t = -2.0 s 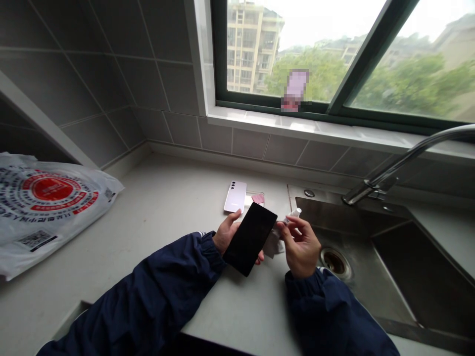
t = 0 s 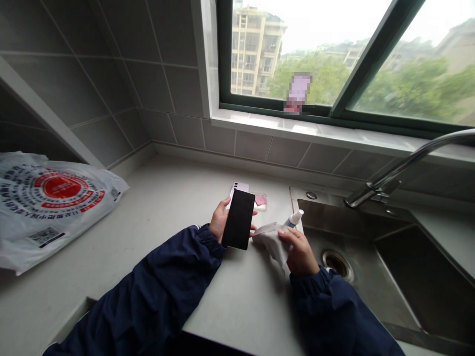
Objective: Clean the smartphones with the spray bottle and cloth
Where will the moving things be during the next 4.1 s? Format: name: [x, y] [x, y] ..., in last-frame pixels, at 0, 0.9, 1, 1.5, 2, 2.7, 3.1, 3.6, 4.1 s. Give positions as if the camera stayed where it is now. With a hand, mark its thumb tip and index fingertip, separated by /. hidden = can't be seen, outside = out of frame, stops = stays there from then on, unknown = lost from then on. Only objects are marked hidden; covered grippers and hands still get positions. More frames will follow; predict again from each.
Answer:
light gray cleaning cloth: hidden [278, 239] [278, 239] [277, 234] [275, 234] [272, 235] [274, 233] [273, 234] [263, 238]
left hand: [232, 198]/[254, 206] [230, 197]/[259, 210] [230, 197]/[259, 209] [234, 199]/[262, 207] [230, 197]/[257, 205] [229, 197]/[256, 201] [232, 198]/[259, 206] [230, 198]/[257, 206] [222, 194]/[248, 197]

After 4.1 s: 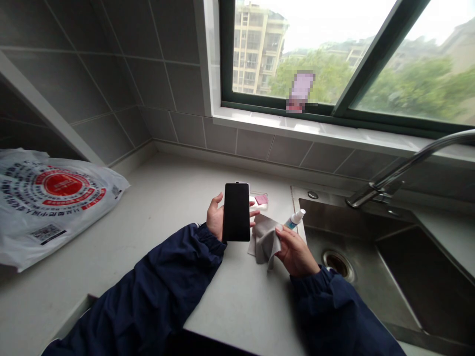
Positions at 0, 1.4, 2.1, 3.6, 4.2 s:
black smartphone: [237, 212] [239, 233] hidden hidden [235, 231]
light gray cleaning cloth: [265, 238] [242, 223] [251, 223] [247, 220] [234, 210]
right hand: [276, 228]/[269, 224] [244, 235]/[243, 209] [237, 223]/[236, 196] [224, 212]/[231, 187] [227, 205]/[237, 184]

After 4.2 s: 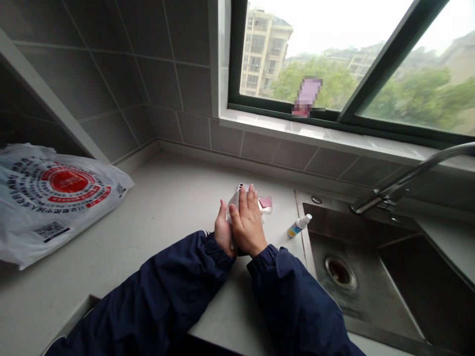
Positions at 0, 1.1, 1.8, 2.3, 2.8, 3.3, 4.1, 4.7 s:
black smartphone: [240, 233] [238, 228] [238, 218] [241, 222] [243, 231] [242, 223] [246, 238] [249, 233]
light gray cleaning cloth: [239, 213] [240, 211] [237, 219] [237, 221] [237, 203] [238, 212] [245, 217] [246, 220]
left hand: [225, 200]/[246, 191] [223, 200]/[251, 194] [215, 198]/[244, 196] [218, 199]/[247, 198] [224, 200]/[248, 194] [219, 199]/[248, 196] [232, 201]/[252, 194] [231, 201]/[259, 202]
right hand: [233, 207]/[243, 186] [238, 210]/[247, 193] [235, 231]/[241, 211] [236, 232]/[240, 213] [236, 204]/[242, 190] [235, 224]/[239, 206] [237, 224]/[241, 198] [235, 243]/[237, 215]

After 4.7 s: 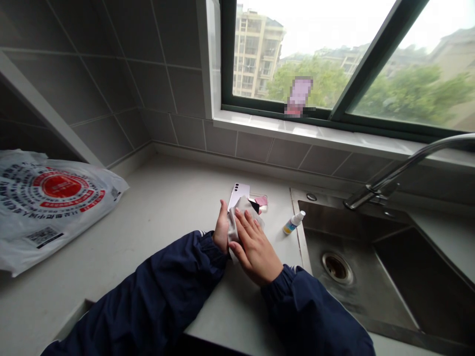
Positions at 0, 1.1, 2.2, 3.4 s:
light gray cleaning cloth: [241, 220] [244, 215] [233, 238] [239, 228]
right hand: [231, 242]/[233, 215] [238, 223]/[242, 200] [227, 267]/[229, 233] [229, 259]/[229, 229]

